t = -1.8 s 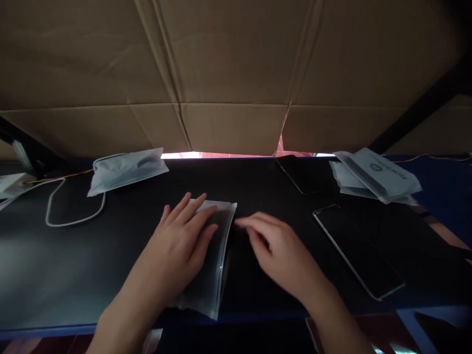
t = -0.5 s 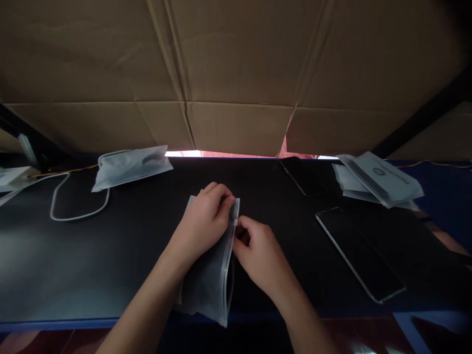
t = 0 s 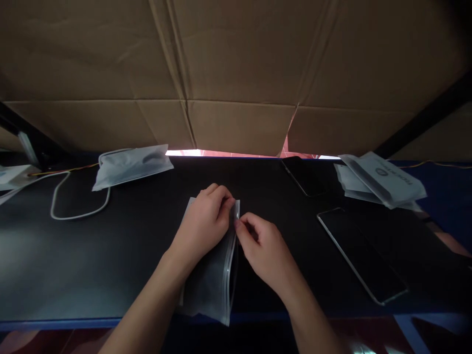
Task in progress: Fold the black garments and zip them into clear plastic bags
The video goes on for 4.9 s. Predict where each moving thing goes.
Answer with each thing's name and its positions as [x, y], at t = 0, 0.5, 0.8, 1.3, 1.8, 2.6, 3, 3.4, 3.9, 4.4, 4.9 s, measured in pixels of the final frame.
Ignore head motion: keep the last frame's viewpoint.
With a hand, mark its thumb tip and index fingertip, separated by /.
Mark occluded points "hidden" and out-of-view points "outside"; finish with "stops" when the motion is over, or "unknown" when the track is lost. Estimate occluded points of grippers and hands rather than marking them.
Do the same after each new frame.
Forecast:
frosted zip bag with barcode label: [208, 265] [201, 249] [204, 246] [144, 236] [138, 251] [199, 240] [203, 238] [197, 233] [199, 246] [204, 244] [208, 246]
black garment: [212, 267] [206, 255] [210, 244] [154, 238] [154, 245] [206, 240] [210, 237] [206, 231] [207, 244] [212, 242] [220, 248]
left hand: [230, 199]/[231, 209] [212, 188]/[215, 192] [221, 238]/[220, 212] [164, 241]/[170, 210] [238, 286]/[240, 239] [204, 250]/[204, 214] [200, 286]/[229, 259] [198, 288]/[222, 274] [199, 309]/[232, 290] [207, 285]/[223, 251] [215, 280]/[213, 232]
right hand: [236, 222]/[239, 240] [221, 295]/[224, 317] [263, 250]/[254, 248] [263, 252]/[262, 222] [262, 251]/[262, 222] [263, 259]/[250, 241] [236, 288]/[224, 283] [232, 293]/[220, 288] [239, 231]/[235, 239] [251, 229]/[242, 225] [227, 256]/[220, 241]

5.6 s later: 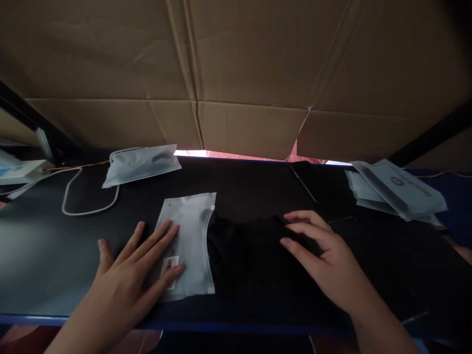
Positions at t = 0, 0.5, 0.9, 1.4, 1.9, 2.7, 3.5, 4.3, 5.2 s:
frosted zip bag with barcode label: [183, 246] [134, 237] [118, 246] stops
black garment: [249, 252] [259, 249] [261, 250] [247, 261] [250, 264] [260, 258] [259, 252] [255, 259] [251, 261]
left hand: [172, 260]/[178, 225] [144, 246]/[155, 218] [264, 265]/[261, 262] [176, 277]/[213, 258] [197, 260]/[201, 242] [218, 233]/[224, 201] unknown
right hand: [283, 236]/[279, 235] [307, 239]/[305, 214] [281, 269]/[271, 245] [285, 268]/[283, 242] [325, 259]/[306, 241] [332, 203]/[331, 193] [329, 276]/[314, 257] [275, 218]/[267, 198] [312, 223]/[306, 224]

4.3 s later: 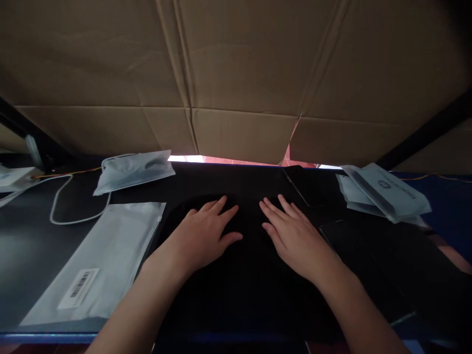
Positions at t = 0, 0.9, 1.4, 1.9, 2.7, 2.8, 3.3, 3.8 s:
black garment: [247, 265] [242, 267] [249, 274] [238, 265] [234, 266] [232, 266] [234, 263] [262, 266]
left hand: [235, 233]/[236, 206] [220, 211]/[228, 201] [203, 245]/[212, 236] [196, 297]/[219, 295] [173, 238]/[169, 214] [161, 236]/[149, 231] [181, 228]/[166, 247] [236, 252]/[240, 219]
right hand: [266, 224]/[259, 203] [302, 228]/[296, 230] [310, 269]/[296, 250] [311, 316]/[299, 305] [285, 277]/[279, 242] [286, 276]/[280, 244] [284, 278]/[279, 249] [289, 274]/[283, 244]

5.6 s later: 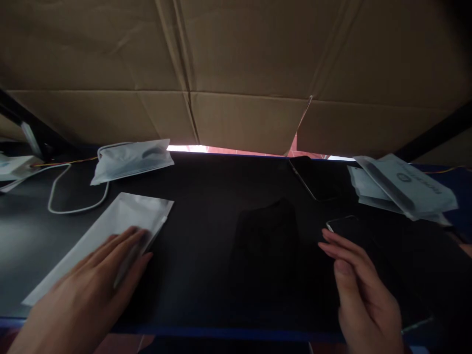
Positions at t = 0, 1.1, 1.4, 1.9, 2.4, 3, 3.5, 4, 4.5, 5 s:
frosted zip bag with barcode label: hidden [193, 237] [198, 235] [188, 227] [198, 234] [184, 227] [193, 233] [196, 231] [184, 237] [197, 225]
black garment: [264, 254] [264, 254] [264, 254] [264, 254] [264, 254] [260, 253] [270, 254] [241, 247] [231, 247] [234, 236]
right hand: [336, 263]/[320, 250] [222, 268]/[210, 261] [228, 263]/[214, 258] [248, 227]/[231, 224] [245, 229]/[233, 232] [269, 299]/[246, 257] [282, 264]/[280, 240] [239, 282]/[218, 255] [208, 296]/[201, 259] [213, 264]/[209, 234]

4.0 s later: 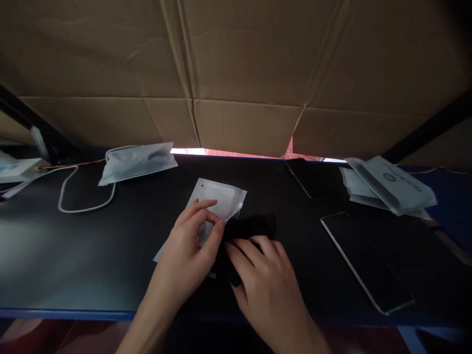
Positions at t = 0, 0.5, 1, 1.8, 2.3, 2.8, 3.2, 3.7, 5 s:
frosted zip bag with barcode label: [205, 222] [194, 228] [205, 218] [202, 221] [196, 218] [194, 233] [189, 238] [189, 231] [187, 243]
black garment: [243, 241] [234, 241] [237, 231] [231, 234] [229, 232] [222, 235] [219, 238] [215, 240] [202, 249]
left hand: [224, 221]/[222, 229] [214, 235]/[228, 221] [211, 240]/[221, 215] [221, 254]/[228, 218] [212, 258]/[217, 219] [215, 237]/[219, 208] [213, 244]/[218, 207] [211, 261]/[226, 210] [210, 263]/[213, 210]
right hand: [242, 272]/[223, 247] [215, 283]/[207, 250] [218, 255]/[214, 229] [224, 261]/[211, 252] [215, 249]/[213, 224] [206, 261]/[198, 239] [213, 284]/[201, 257] [201, 269]/[190, 247] [220, 268]/[206, 246]

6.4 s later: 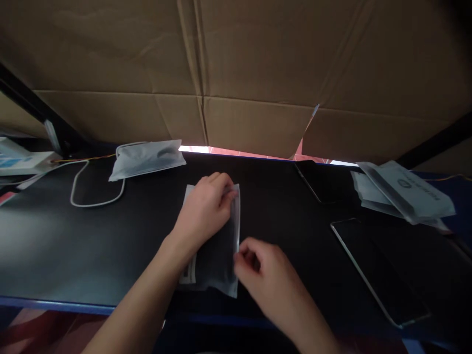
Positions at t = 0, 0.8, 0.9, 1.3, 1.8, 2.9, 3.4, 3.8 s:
frosted zip bag with barcode label: [212, 246] [186, 236] [162, 235] [122, 243] [122, 243] [214, 234] [219, 241] [215, 239]
black garment: [217, 251] [189, 237] [169, 235] [134, 239] [134, 239] [224, 232] [226, 238] [223, 237]
left hand: [232, 193]/[233, 197] [195, 247]/[200, 217] [170, 243]/[174, 216] [202, 254]/[211, 224] [229, 267]/[242, 239] [202, 283]/[237, 265] [211, 283]/[236, 272] [211, 293]/[240, 278]
right hand: [240, 259]/[240, 271] [282, 260]/[270, 259] [283, 260]/[272, 259] [283, 261]/[272, 253] [271, 263]/[273, 232] [276, 266]/[262, 249] [249, 285]/[236, 287] [250, 286]/[235, 286]

